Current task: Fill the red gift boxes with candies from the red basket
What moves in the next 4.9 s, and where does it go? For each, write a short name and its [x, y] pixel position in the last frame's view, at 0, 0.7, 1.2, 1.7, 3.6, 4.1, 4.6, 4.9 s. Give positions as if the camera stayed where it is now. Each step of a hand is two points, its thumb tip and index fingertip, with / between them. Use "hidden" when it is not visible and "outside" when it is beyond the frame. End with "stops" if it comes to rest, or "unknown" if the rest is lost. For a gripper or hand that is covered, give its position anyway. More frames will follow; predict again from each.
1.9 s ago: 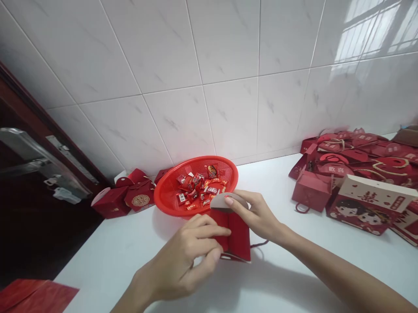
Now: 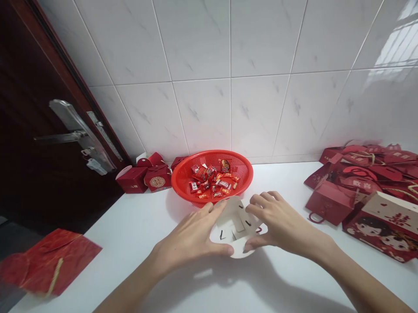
red gift box with gold emblem and cord handles: [234, 229] [223, 247] [220, 248] [218, 237] stops
white and red CANDY packet: hidden hidden hidden hidden [202, 183] [209, 184] [214, 174] [217, 167]
left hand: [231, 250]/[231, 201] [215, 273]/[212, 208] [219, 272]/[228, 215] [208, 183]/[211, 176] [214, 178]/[206, 177] [203, 189]/[207, 183] unknown
right hand: [244, 250]/[252, 222] [237, 282]/[246, 250] [236, 268]/[249, 250] [241, 199]/[245, 209] [237, 211]/[243, 219] [237, 211]/[243, 219] [237, 211]/[244, 218] [244, 200]/[245, 210]

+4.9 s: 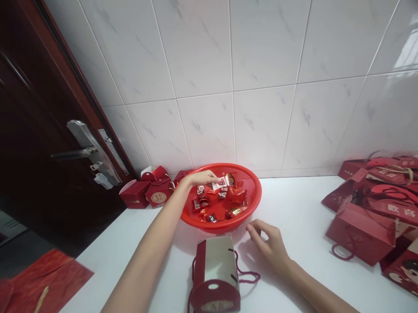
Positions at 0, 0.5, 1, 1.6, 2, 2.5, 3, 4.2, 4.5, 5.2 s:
white and red CANDY packet: [220, 183] [222, 183] [212, 193] [219, 181] [220, 182] [220, 182] [221, 182] [223, 181] [223, 181] [226, 180]
left hand: [227, 183]/[216, 189] [223, 173]/[211, 185] [217, 177]/[202, 190] [217, 169]/[212, 185] [221, 172]/[216, 186] [221, 173]/[216, 186] [219, 171]/[215, 185] [204, 207]/[203, 200] [203, 205]/[203, 201] [200, 194]/[200, 196]
right hand: [249, 224]/[250, 237] [224, 184]/[225, 182] [212, 207]/[213, 205] [213, 194]/[215, 193] [214, 195]/[215, 193] [214, 195]/[215, 194] [219, 182]/[218, 190] [221, 179]/[224, 184] [221, 181]/[224, 184] [225, 179]/[227, 180]

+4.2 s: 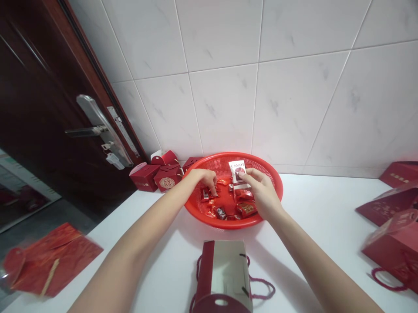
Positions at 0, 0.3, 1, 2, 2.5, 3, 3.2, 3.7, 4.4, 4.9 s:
white and red CANDY packet: [238, 173] [237, 173] [241, 172] [256, 169] [259, 169] [256, 169] [254, 171] [256, 168] [261, 172] [262, 173]
dark red candy packet: hidden hidden hidden hidden hidden [237, 172] [241, 154] [248, 169] stops
left hand: [213, 197]/[212, 190] [212, 196]/[212, 191] [209, 183]/[209, 185] [222, 182]/[226, 176] [230, 187]/[243, 184] [234, 172]/[235, 174] [235, 157]/[236, 156] [244, 180]/[245, 179] [215, 186]/[223, 182] [218, 180]/[229, 175]
right hand: [236, 170]/[239, 176] [236, 173]/[239, 177] [241, 171]/[242, 173] [254, 168]/[260, 173] [256, 169]/[262, 176] [254, 167]/[258, 171] [250, 168]/[253, 169] [248, 167]/[248, 167] [250, 168]/[253, 168] [250, 169]/[252, 167]

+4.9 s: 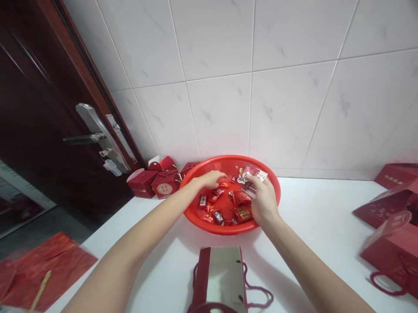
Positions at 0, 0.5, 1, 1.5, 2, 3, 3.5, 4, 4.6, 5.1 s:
red gift box with gold emblem and cord handles: [219, 282] [219, 282] [219, 282] [219, 282] [219, 282] [219, 282] [221, 287] [223, 292] [223, 296] [226, 294]
white and red CANDY packet: [257, 177] [257, 177] [255, 176] [254, 179] [254, 177] [269, 189] [229, 241] [224, 267] [225, 262] [223, 257]
dark red candy packet: [246, 176] [245, 176] [244, 177] [243, 178] [243, 177] [245, 196] [202, 265] [202, 285] [205, 278] hidden
small orange-red wrapped candy: [223, 183] [226, 180] [236, 173] hidden hidden hidden hidden hidden hidden hidden
small red candy with white label: [202, 201] [202, 201] [202, 201] [202, 201] [214, 188] [207, 240] outside outside outside [212, 305]
left hand: [216, 185]/[227, 180] [224, 184]/[227, 182] [238, 182]/[237, 181] [201, 200]/[207, 194] [215, 190]/[211, 190] [223, 239]/[221, 222] unknown
right hand: [246, 174]/[248, 172] [244, 173]/[246, 173] [243, 173]/[243, 172] [243, 175]/[243, 174] [244, 174]/[243, 174] [248, 194]/[239, 185] [208, 268]/[220, 276] [210, 297]/[218, 302] [213, 292]/[225, 295] [222, 266]/[235, 278]

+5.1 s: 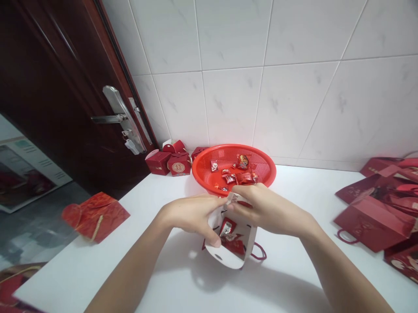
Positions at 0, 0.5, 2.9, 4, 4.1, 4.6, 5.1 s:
red gift box with gold emblem and cord handles: [231, 238] [228, 240] [243, 245] [240, 238] [241, 239] [235, 236] [236, 235]
white and red CANDY packet: [235, 201] [223, 214] hidden hidden hidden hidden hidden
left hand: [218, 246]/[227, 218] [221, 247]/[221, 230] [225, 267]/[220, 239] [240, 255]/[233, 226] [247, 256]/[238, 235] [236, 237]/[224, 226] [236, 237]/[241, 199]
right hand: [234, 207]/[243, 211] [223, 219]/[219, 219] [237, 253]/[240, 252] [251, 237]/[246, 225] [252, 238]/[245, 226] [261, 242]/[255, 224] [269, 226]/[265, 230]

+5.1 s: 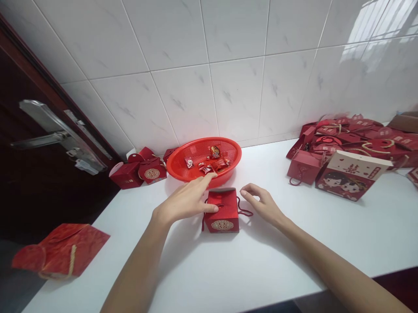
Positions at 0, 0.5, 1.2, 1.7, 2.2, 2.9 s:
red gift box with gold emblem and cord handles: [221, 211] [222, 213] [226, 214] [228, 216] [221, 213] [241, 203]
left hand: [218, 207]/[217, 180] [218, 210]/[215, 203] [219, 204]/[223, 195] [221, 180]/[222, 172] [226, 180]/[227, 161] [237, 197]/[234, 194]
right hand: [241, 191]/[241, 197] [245, 199]/[248, 203] [227, 198]/[227, 196] [228, 188]/[229, 185] [211, 185]/[221, 189] [228, 180]/[235, 182]

